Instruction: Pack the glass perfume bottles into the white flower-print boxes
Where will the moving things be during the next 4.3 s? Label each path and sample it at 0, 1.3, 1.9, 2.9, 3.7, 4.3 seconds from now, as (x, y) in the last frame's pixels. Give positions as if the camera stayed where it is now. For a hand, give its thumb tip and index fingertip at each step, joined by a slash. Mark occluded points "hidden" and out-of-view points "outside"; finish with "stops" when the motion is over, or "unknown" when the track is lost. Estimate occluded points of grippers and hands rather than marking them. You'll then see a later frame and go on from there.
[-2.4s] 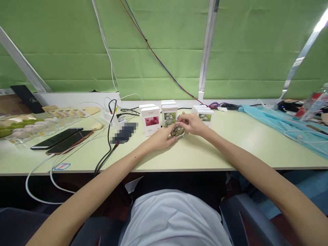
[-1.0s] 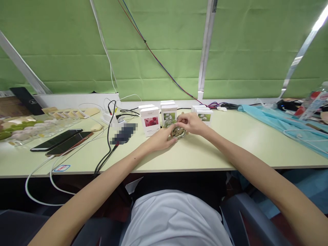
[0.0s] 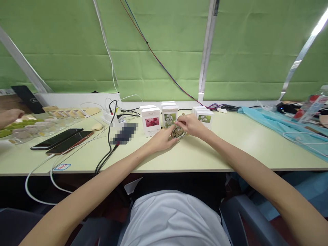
right hand: (176, 123)/(182, 128) (179, 123)/(179, 129) (180, 124)/(175, 127) stops

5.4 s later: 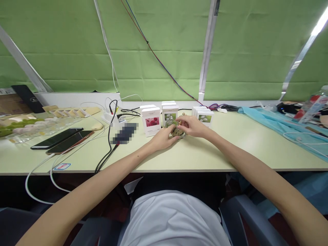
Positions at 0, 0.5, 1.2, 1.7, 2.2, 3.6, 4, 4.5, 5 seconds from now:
left hand: (178, 137)/(177, 132) (179, 136)/(177, 130) (168, 130)/(171, 129) (166, 132)/(170, 131) (166, 132)/(170, 131) (173, 125)/(171, 119) (174, 128)/(173, 120) (175, 128)/(174, 121) (176, 130)/(175, 123)
right hand: (178, 126)/(175, 123) (186, 117)/(184, 119) (189, 126)/(187, 129) (189, 127)/(187, 131) (189, 128)/(187, 132) (175, 123)/(174, 121) (173, 127)/(173, 124) (174, 126)/(176, 127) (176, 124)/(178, 125)

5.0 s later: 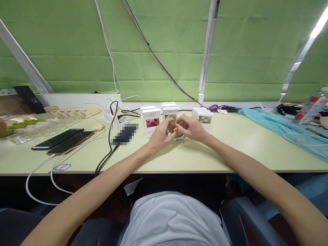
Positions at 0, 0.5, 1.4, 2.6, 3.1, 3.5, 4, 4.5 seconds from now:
right hand: (176, 125)/(178, 126) (186, 112)/(186, 114) (180, 118)/(180, 120) (179, 121)/(181, 125) (178, 121)/(181, 124) (177, 125)/(176, 122) stops

